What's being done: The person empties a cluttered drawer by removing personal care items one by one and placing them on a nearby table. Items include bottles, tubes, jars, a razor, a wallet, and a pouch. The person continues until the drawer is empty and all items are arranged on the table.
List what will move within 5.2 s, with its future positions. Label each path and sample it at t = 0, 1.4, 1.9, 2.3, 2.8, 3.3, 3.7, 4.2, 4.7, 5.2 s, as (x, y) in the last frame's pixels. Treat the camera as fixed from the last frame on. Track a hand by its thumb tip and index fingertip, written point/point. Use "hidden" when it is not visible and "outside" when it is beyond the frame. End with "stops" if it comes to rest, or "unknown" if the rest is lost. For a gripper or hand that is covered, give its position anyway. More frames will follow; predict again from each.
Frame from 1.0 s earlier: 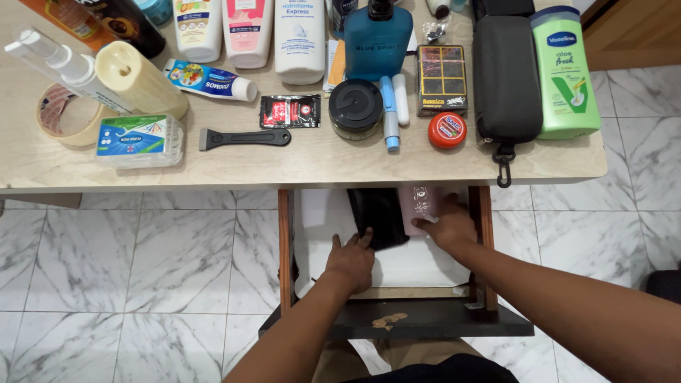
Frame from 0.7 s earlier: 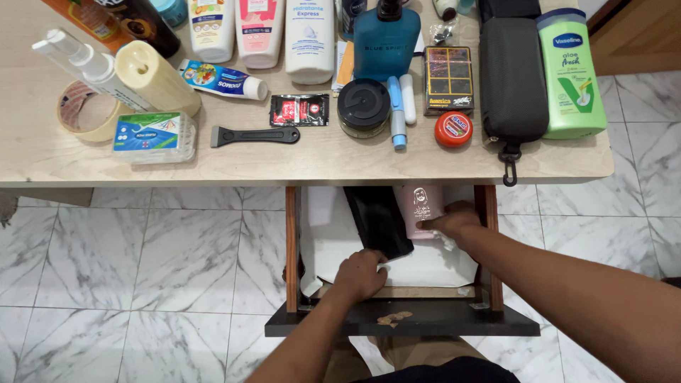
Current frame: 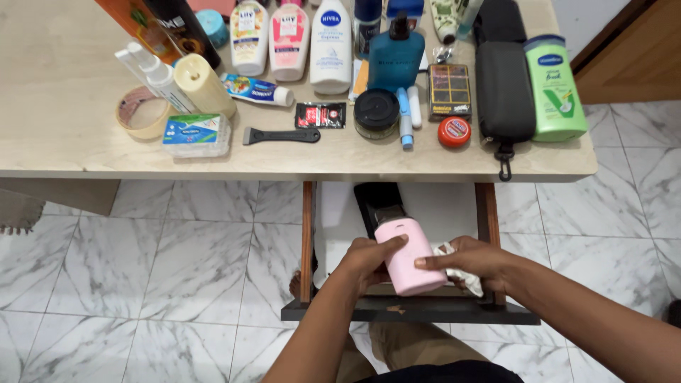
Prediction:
pink perfume bottle with silver cap: (408, 253) outside outside outside outside stops
black leather wallet: (378, 204) (378, 204) (378, 204) (378, 204) (378, 204) (378, 204) (378, 204) (378, 204) (378, 204) (385, 231)
crumpled white tissue: (460, 272) outside outside outside outside outside (318, 11) (418, 200) (431, 243) (425, 255)
left hand: (404, 238)/(398, 250) outside outside (195, 11)/(178, 9) (159, 12)/outside outside (258, 37)/(272, 23) (342, 204)/(350, 192) (368, 235)/(364, 228) (383, 232)/(370, 238)
right hand: (420, 262)/(434, 268) outside outside outside outside outside (285, 7)/(290, 10) (394, 197)/(389, 193) (415, 230)/(422, 216) (402, 232)/(417, 235)

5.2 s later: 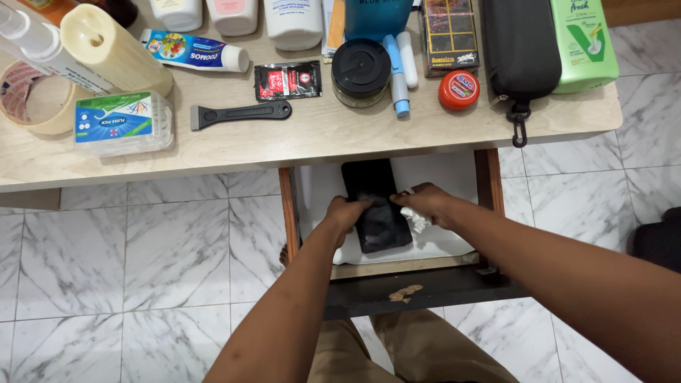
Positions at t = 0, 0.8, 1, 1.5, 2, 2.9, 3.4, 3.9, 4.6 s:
black leather wallet: (376, 205) (365, 250) (349, 242) (276, 130) outside outside outside stops
crumpled white tissue: (415, 218) (427, 248) (420, 235) (383, 150) outside (209, 126) (246, 140) (303, 123) (398, 180)
left hand: (370, 201)/(356, 206) (356, 229)/(335, 232) (340, 213)/(328, 216) (260, 135)/(265, 117) outside outside outside (263, 126)/(267, 115) (393, 180)/(379, 182)
right hand: (390, 199)/(404, 198) (388, 230)/(396, 241) (378, 215)/(395, 226) (328, 111)/(334, 120) outside (151, 79)/(168, 105) (220, 120)/(228, 104) (310, 127)/(300, 112) (420, 184)/(411, 188)

